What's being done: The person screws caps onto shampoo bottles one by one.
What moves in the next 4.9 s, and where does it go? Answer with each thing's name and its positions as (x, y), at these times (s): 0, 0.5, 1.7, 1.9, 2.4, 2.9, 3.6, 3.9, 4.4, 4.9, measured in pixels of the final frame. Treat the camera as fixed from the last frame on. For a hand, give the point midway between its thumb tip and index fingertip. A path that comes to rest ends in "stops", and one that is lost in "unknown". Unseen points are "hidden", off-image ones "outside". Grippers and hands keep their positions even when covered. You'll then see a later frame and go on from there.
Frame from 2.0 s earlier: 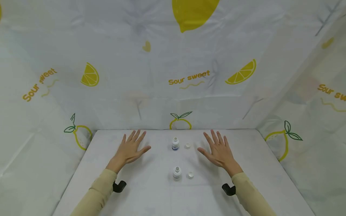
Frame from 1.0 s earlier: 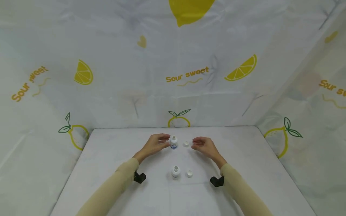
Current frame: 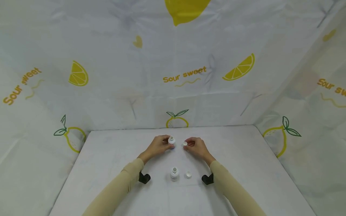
white screw cap: (185, 143) (184, 141) (177, 138) stops
right hand: (188, 145) (187, 143) (180, 140) (180, 139) (180, 140) (180, 141) (178, 140) stops

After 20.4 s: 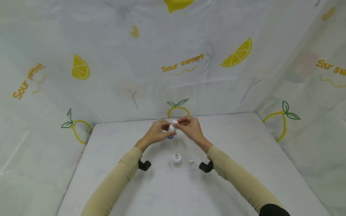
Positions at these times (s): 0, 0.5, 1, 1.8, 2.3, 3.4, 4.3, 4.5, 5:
white screw cap: (175, 122) (176, 125) (175, 128) stops
small white bottle: (177, 160) (177, 160) (177, 160) (177, 160) (177, 160) (176, 159) (174, 155) (173, 154) (172, 152)
white screw cap: (191, 161) (191, 161) (191, 161) (191, 161) (191, 161) (190, 160) (191, 155) (191, 152) (186, 147)
left hand: (179, 131) (181, 132) (180, 134) (180, 136) (168, 144) (179, 161) (179, 158) (178, 157) (176, 156)
right hand: (179, 123) (183, 126) (191, 132) (196, 142) (198, 154) (193, 162) (194, 158) (194, 154) (189, 149)

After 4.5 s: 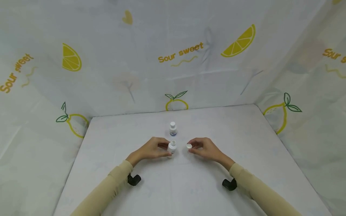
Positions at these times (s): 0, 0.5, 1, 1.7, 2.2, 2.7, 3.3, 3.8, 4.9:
white screw cap: (189, 146) (184, 141) (179, 141) (178, 141) (176, 139) (175, 138) (175, 137) (174, 136) (173, 134)
right hand: (192, 149) (187, 143) (182, 143) (180, 142) (180, 140) (177, 139) (178, 138) (177, 137) (178, 133)

